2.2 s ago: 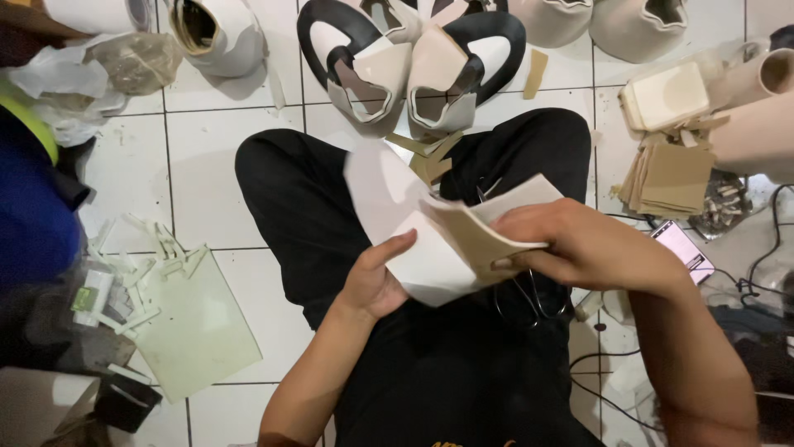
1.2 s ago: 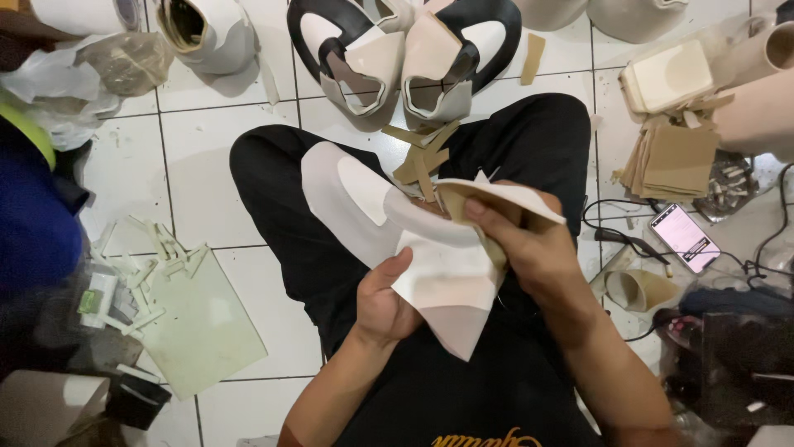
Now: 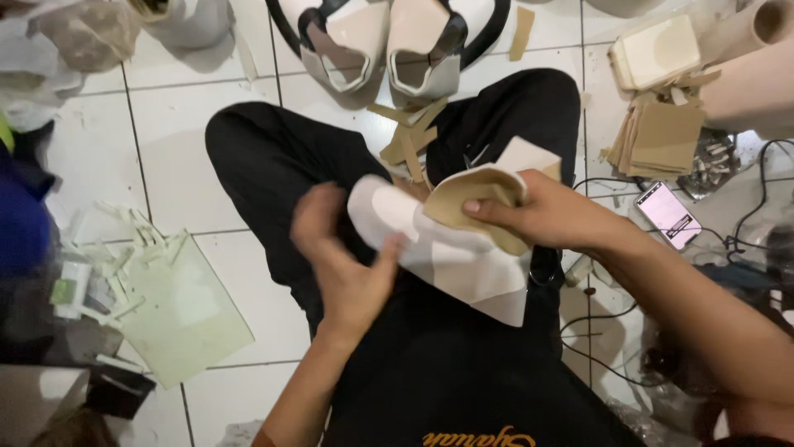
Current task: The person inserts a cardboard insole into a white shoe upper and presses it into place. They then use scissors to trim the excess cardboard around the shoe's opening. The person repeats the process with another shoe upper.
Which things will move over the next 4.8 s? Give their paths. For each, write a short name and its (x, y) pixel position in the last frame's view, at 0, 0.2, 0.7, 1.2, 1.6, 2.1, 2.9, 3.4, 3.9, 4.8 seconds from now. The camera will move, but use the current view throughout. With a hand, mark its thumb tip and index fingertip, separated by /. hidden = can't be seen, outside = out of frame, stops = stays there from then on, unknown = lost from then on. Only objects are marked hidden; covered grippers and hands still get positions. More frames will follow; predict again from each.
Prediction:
white shoe upper with tan lining: (453, 236) (461, 261) (443, 252) (441, 254) (437, 255) (439, 259) (437, 265) (442, 265) (448, 256) (430, 225)
left hand: (398, 238)/(333, 201) (449, 278)/(426, 240) (437, 269)/(436, 249) (432, 255)/(423, 248) (430, 276)/(422, 264) (433, 273)/(426, 271) (443, 291)/(430, 280) (443, 294)/(441, 279) (446, 275)/(429, 267) (429, 256)/(423, 258)
right hand: (463, 215)/(465, 224) (449, 241)/(462, 255) (449, 246)/(462, 249) (437, 237)/(447, 247) (431, 250)/(453, 256) (437, 248)/(460, 256) (434, 259)/(454, 262) (442, 256)/(463, 260) (457, 251)/(478, 249) (454, 260)/(477, 252)

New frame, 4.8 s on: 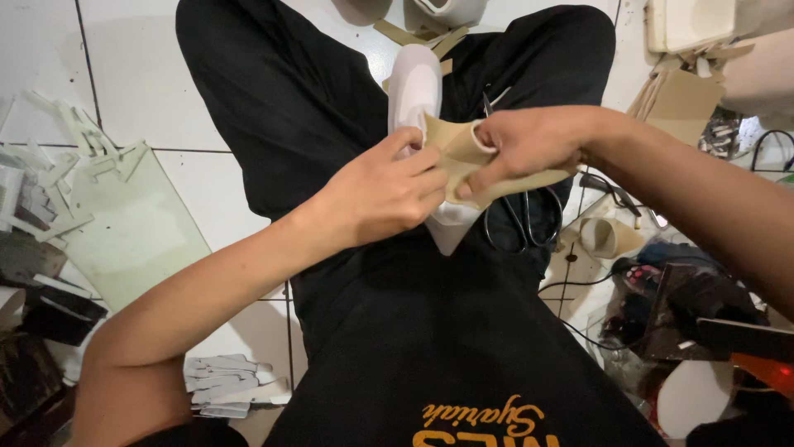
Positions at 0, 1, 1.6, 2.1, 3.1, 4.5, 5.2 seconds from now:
white shoe upper with tan lining: (444, 161) (421, 175) (429, 185) (431, 185) (435, 190) (414, 178) (400, 215)
left hand: (440, 195)/(431, 198) (435, 205)/(429, 204) (423, 212)/(418, 220) (435, 209)/(438, 214) (420, 218)/(413, 220) (393, 205)/(388, 210) (342, 220)/(364, 222)
right hand: (465, 204)/(490, 198) (459, 204)/(465, 205) (440, 211)/(441, 215) (443, 205)/(450, 206) (444, 211)/(459, 217) (416, 215)/(427, 197) (381, 210)/(418, 209)

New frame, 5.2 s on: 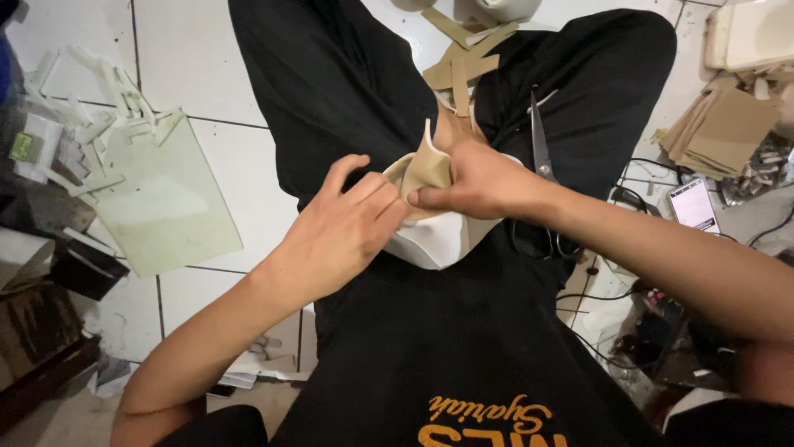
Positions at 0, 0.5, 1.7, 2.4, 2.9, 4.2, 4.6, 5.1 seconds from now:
white shoe upper with tan lining: (434, 211) (442, 180) (463, 207) (485, 99) (529, 125) (589, 180) (627, 194) (646, 205)
left hand: (377, 210)/(399, 215) (426, 203)/(423, 193) (432, 187)/(412, 182) (403, 103)/(412, 82) (449, 145)/(466, 110) (524, 212)/(527, 156) (537, 208)/(531, 158) (555, 242)/(543, 196)
right hand: (414, 203)/(451, 206) (434, 195)/(436, 181) (452, 193)/(468, 184) (507, 234)/(498, 236) (522, 157)/(524, 160) (550, 167)/(550, 153) (564, 198)/(554, 164) (583, 216)/(561, 180)

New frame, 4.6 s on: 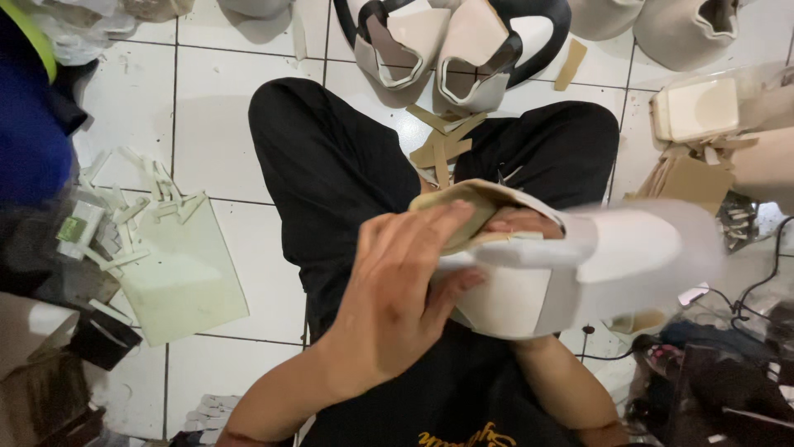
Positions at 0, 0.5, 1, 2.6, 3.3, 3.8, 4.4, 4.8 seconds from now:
white shoe upper with tan lining: (552, 261) (562, 270) (559, 272) (477, 310) (469, 307) (456, 313) (452, 294) (466, 297)
left hand: (475, 275)/(469, 235) (489, 302)/(475, 266) (484, 300)/(462, 279) (452, 247)/(445, 254) (458, 283)/(435, 280) (458, 286)/(434, 285) (452, 292)/(434, 285) (439, 303)/(410, 274)
right hand: (509, 264)/(503, 236) (523, 280)/(506, 249) (511, 279)/(496, 255) (486, 308)/(477, 224) (474, 273)/(476, 269) (481, 283)/(471, 269) (469, 270)/(471, 269) (466, 294)/(472, 287)

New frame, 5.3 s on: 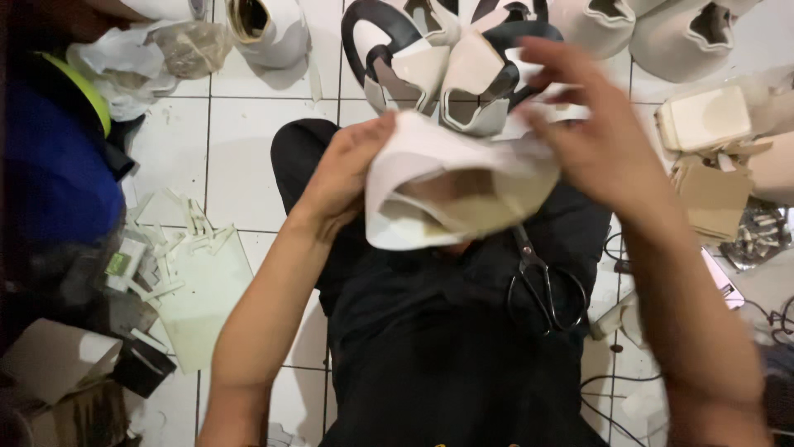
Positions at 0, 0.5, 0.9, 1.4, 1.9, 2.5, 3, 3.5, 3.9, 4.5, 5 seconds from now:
white shoe upper with tan lining: (453, 184) (472, 138) (460, 151) (494, 168) (551, 167) (502, 163) (475, 176) (462, 172) (475, 184) (460, 199) (469, 192)
left hand: (400, 134)/(418, 141) (383, 117)/(417, 134) (389, 126)/(402, 148) (455, 230)/(416, 226) (458, 216)/(455, 209) (467, 186)/(435, 223) (470, 221)/(439, 199) (455, 219)/(416, 227) (470, 228)/(431, 230) (459, 229)/(428, 229) (449, 224)/(416, 230)
right hand: (511, 146)/(506, 101) (429, 215)/(442, 204) (513, 225)/(439, 195) (517, 173)/(480, 157) (495, 211)/(523, 163) (504, 190)/(494, 157) (476, 189)/(461, 170) (481, 171)/(458, 172) (487, 160)/(468, 166) (469, 177)/(459, 182) (472, 176)/(474, 167)

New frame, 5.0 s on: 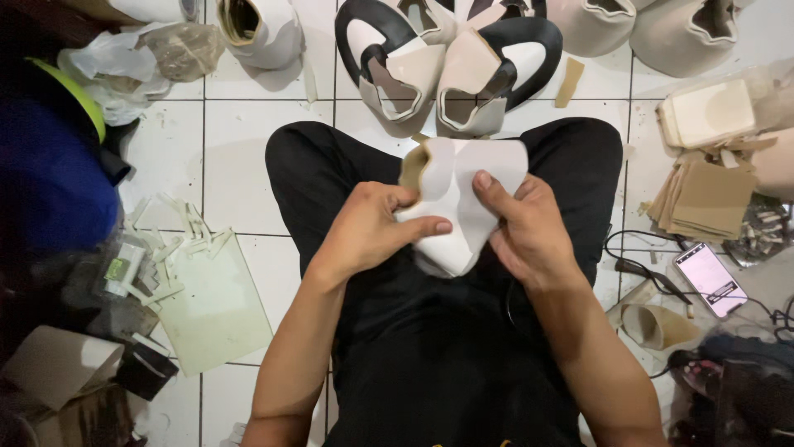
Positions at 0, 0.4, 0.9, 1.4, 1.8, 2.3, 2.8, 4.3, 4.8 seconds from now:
white shoe upper with tan lining: (462, 201) (440, 206) (448, 221) (456, 212) (416, 170) (437, 180) (378, 126) (424, 122) (435, 136)
black-handled scissors: hidden hidden hidden hidden hidden hidden (526, 266) (505, 219) (497, 212)
left hand: (443, 233)/(409, 239) (443, 215)/(423, 208) (439, 210)/(428, 192) (431, 190)/(422, 199) (371, 197)/(414, 182) (379, 212)/(401, 198) (311, 164)/(341, 137) (360, 156)/(393, 134) (369, 161)/(406, 141)
right hand: (464, 185)/(467, 175) (455, 199)/(457, 185) (466, 193)/(466, 186) (451, 216)/(465, 194) (434, 275)/(402, 227) (421, 230)/(423, 216) (518, 323)/(551, 293) (495, 290)/(551, 258) (481, 288)/(539, 224)

